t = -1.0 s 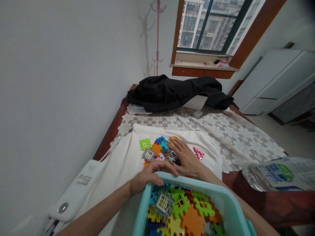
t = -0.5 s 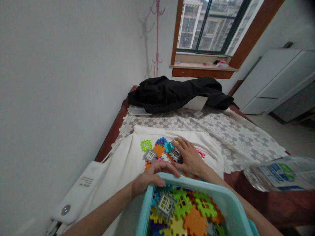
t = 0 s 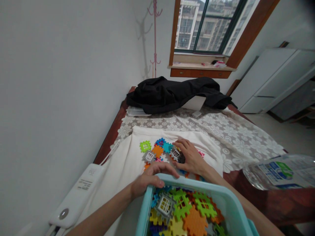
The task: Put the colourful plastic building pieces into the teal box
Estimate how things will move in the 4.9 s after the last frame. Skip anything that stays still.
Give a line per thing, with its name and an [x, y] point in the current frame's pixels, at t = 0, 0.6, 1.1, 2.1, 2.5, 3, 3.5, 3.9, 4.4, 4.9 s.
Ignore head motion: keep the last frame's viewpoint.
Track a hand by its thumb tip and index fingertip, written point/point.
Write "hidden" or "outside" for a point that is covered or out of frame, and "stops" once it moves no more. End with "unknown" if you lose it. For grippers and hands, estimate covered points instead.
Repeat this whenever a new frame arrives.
bunch of blue, teal, grey and orange building pieces: [177, 155] [182, 162] [180, 160] [182, 162] [182, 160] [188, 153] [203, 148] [208, 149] [241, 165] hidden
right hand: [174, 161]/[172, 145] [182, 153]/[173, 145] [184, 164]/[175, 154] [177, 167]/[173, 160] [180, 171]/[174, 156] [183, 156]/[180, 147] [200, 136]/[199, 135] [207, 136]/[204, 135] [256, 146]/[236, 147] unknown

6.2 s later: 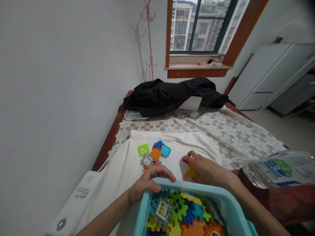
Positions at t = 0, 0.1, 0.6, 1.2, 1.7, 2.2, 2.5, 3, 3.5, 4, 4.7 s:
bunch of green, grey, orange and red building pieces: [150, 157] [150, 157] [150, 157] [152, 162] [153, 160] [152, 159] [152, 158] [149, 156] [146, 156] [142, 157] [142, 170]
bunch of red, yellow and blue building pieces: [191, 170] [189, 170] [181, 171] [179, 161] [175, 161] [176, 158] [179, 155] [179, 153] [178, 153] [180, 152] [177, 156]
left hand: [160, 193]/[173, 180] [160, 193]/[173, 180] [161, 193]/[174, 181] [158, 163]/[154, 146] [159, 166]/[156, 145] [153, 167]/[155, 146] [153, 163]/[155, 146] [149, 162]/[152, 147] [149, 161]/[150, 146] [147, 159]/[146, 147] [140, 175]/[148, 162]
right hand: [193, 181]/[183, 163] [192, 180]/[180, 164] [184, 180]/[173, 167] [177, 175]/[172, 152] [172, 175]/[169, 153] [175, 164]/[171, 151] [176, 159]/[172, 151] [180, 158]/[173, 148] [179, 158]/[173, 149] [182, 158]/[179, 148] [179, 163]/[173, 157]

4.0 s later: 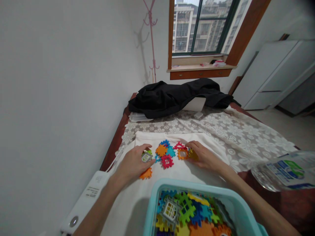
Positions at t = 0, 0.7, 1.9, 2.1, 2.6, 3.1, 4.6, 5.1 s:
bunch of green, grey, orange and red building pieces: [148, 157] [149, 170] [165, 165] [166, 167] [166, 169] [159, 154] [160, 156] [164, 161]
bunch of red, yellow and blue building pieces: [185, 153] [183, 157] [186, 150] [182, 150] [188, 151] [190, 156] [176, 153] [177, 152]
left hand: [153, 160]/[152, 148] [146, 176]/[154, 163] [169, 175]/[170, 160] [171, 178]/[171, 162] [170, 178]/[169, 164] [161, 159]/[160, 148] [160, 163]/[161, 152] [161, 166]/[166, 156]
right hand: [188, 159]/[184, 149] [184, 164]/[178, 158] [185, 154]/[183, 149] [182, 156]/[179, 146] [188, 155]/[186, 149] [191, 162]/[188, 154] [174, 157]/[175, 152] [175, 158]/[173, 147]

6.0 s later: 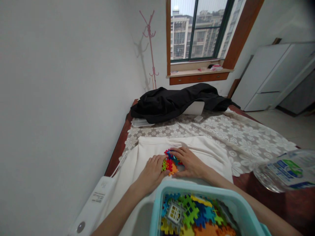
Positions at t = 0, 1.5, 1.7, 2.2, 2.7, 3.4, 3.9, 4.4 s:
bunch of green, grey, orange and red building pieces: [168, 166] [167, 166] [167, 166] [165, 162] [161, 166] [162, 163] [151, 157] [150, 158]
bunch of red, yellow and blue building pieces: [175, 158] [177, 162] [178, 161] [179, 158] [180, 157] [183, 161] [197, 150] [197, 152]
left hand: [168, 171]/[169, 158] [171, 173]/[169, 158] [168, 172]/[169, 159] [165, 166]/[168, 153] [165, 172]/[166, 163] [166, 168]/[165, 162] [149, 148]/[155, 146] [148, 149]/[152, 147]
right hand: [173, 178]/[168, 154] [174, 174]/[170, 158] [173, 173]/[172, 157] [177, 166]/[173, 154] [177, 163]/[175, 153] [179, 165]/[178, 161] [195, 138]/[191, 143] [206, 137]/[192, 139]

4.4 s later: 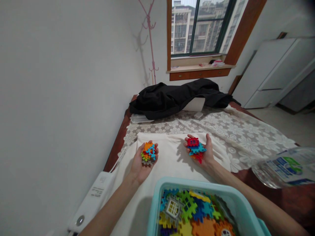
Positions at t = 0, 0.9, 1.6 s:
bunch of green, grey, orange and red building pieces: [149, 153] [149, 156] [175, 203]
bunch of red, yellow and blue building pieces: [196, 148] [199, 150] [214, 208]
left hand: [147, 145]/[151, 143] [151, 146]/[151, 146] [156, 209]/[180, 192]
right hand: [205, 134]/[192, 135] [199, 135]/[195, 140] [259, 181]/[226, 195]

